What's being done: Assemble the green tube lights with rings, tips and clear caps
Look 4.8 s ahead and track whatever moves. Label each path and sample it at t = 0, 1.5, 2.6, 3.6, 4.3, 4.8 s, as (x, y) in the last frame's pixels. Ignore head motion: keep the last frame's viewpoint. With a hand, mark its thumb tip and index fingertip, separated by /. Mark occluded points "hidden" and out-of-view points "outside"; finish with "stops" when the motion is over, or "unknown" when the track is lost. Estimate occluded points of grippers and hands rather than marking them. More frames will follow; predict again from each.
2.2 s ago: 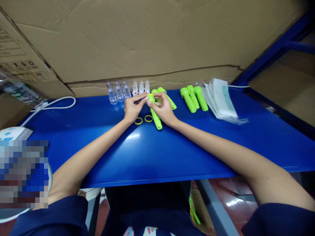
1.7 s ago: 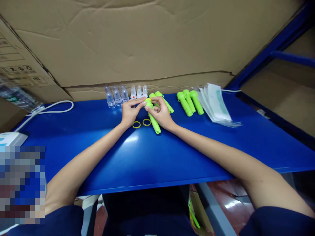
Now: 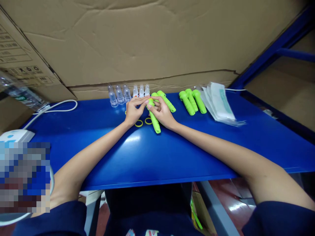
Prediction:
left hand: (149, 101)/(153, 100) (148, 99)/(144, 99) (150, 101)/(146, 96) (150, 101)/(148, 95) (150, 102)/(151, 94) (149, 101)/(149, 97)

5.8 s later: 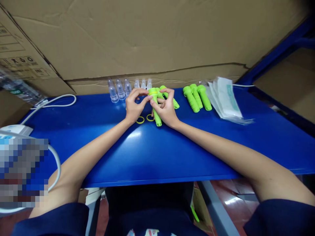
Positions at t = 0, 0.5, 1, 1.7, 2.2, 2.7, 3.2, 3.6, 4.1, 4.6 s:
thin yellow ring: (153, 92) (155, 91) (151, 91) (149, 93) (148, 97) (147, 95) (151, 93) stops
left hand: (153, 96)/(149, 94) (152, 96)/(152, 92) (150, 95)/(151, 90) (149, 94)/(150, 89) (147, 91)/(147, 93) (145, 91)/(145, 91) (154, 99)/(148, 93) (156, 100)/(150, 93) (150, 95)/(148, 96) (150, 96)/(148, 98)
right hand: (150, 101)/(158, 91) (151, 100)/(156, 92) (152, 99)/(151, 90) (147, 104)/(152, 92) (146, 105)/(149, 95) (146, 105)/(149, 92) (146, 106)/(153, 90) (147, 106)/(155, 91) (149, 107)/(154, 94) (148, 107)/(154, 94)

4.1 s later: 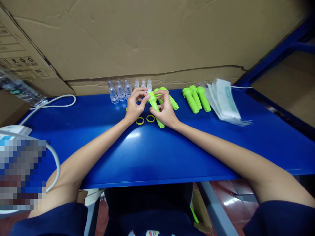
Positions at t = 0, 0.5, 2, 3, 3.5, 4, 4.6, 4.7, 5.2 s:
right hand: (149, 108)/(154, 95) (148, 108)/(154, 95) (149, 108)/(153, 96) (148, 108)/(155, 95) (148, 108)/(154, 97) (152, 99)/(151, 94) (152, 99)/(152, 100) (150, 100)/(153, 98) (149, 105)/(154, 96)

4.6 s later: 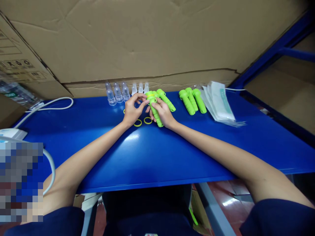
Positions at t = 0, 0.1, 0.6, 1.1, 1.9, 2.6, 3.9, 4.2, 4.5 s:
green tube light handle: (155, 109) (156, 109) (156, 110) (157, 111) (156, 110) (153, 109) (152, 112) (149, 111) (149, 111)
right hand: (149, 102)/(150, 102) (148, 103)/(150, 101) (146, 107)/(152, 98) (146, 108)/(153, 98) (145, 107)/(154, 98) (148, 101)/(150, 97) (145, 107)/(151, 99) stops

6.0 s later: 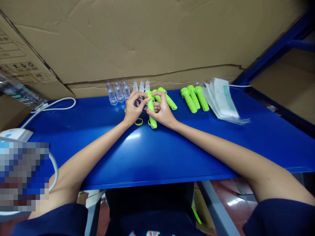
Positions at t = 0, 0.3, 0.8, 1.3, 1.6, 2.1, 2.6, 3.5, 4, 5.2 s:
green tube light handle: (152, 111) (151, 109) (147, 102) hidden (176, 78) (172, 92) (169, 93) stops
thin yellow ring: (150, 97) (150, 95) (150, 90) (156, 85) (175, 71) (168, 87) hidden hidden hidden hidden
thin yellow ring: (152, 123) (152, 123) (152, 123) (152, 123) (152, 123) (152, 123) (152, 123) (152, 123) (157, 128) (145, 97)
left hand: (151, 99)/(147, 98) (151, 98)/(146, 96) (149, 98)/(148, 93) (149, 98)/(151, 93) (149, 97)/(150, 95) (149, 97)/(150, 98) (157, 111)/(156, 113) (145, 98)/(145, 100) (160, 127)/(154, 124) (143, 93)/(143, 98)
right hand: (143, 110)/(151, 96) (144, 108)/(153, 97) (151, 100)/(150, 92) (157, 93)/(159, 84) (172, 84)/(177, 70) (170, 94)/(169, 86) (180, 87)/(178, 84) (176, 95)/(180, 91) (176, 95)/(180, 85) (174, 86)/(178, 80)

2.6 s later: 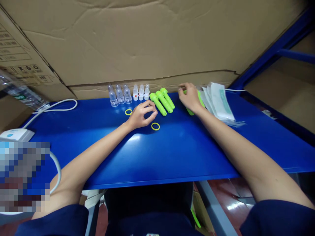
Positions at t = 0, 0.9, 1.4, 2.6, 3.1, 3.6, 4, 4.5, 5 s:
green tube light handle: (189, 107) (185, 104) (185, 104) (183, 99) (178, 102) (161, 112) (161, 112) (161, 113) (155, 114)
thin yellow ring: (156, 127) (156, 127) (156, 129) (145, 99) (144, 97) (150, 98) stops
left hand: (157, 113)/(156, 115) (145, 101)/(145, 102) (160, 129)/(154, 125) (144, 96)/(143, 101) (143, 95)/(142, 99) (148, 97)/(147, 101) (150, 99)/(147, 102) (150, 100)/(148, 100) (151, 101)/(150, 99)
right hand: (179, 90)/(177, 88) (175, 98)/(179, 94) (175, 98)/(179, 89) (173, 90)/(176, 84) (162, 98)/(166, 87) (150, 106)/(155, 102) (150, 105)/(154, 98) (150, 104)/(150, 97) (149, 104)/(149, 98)

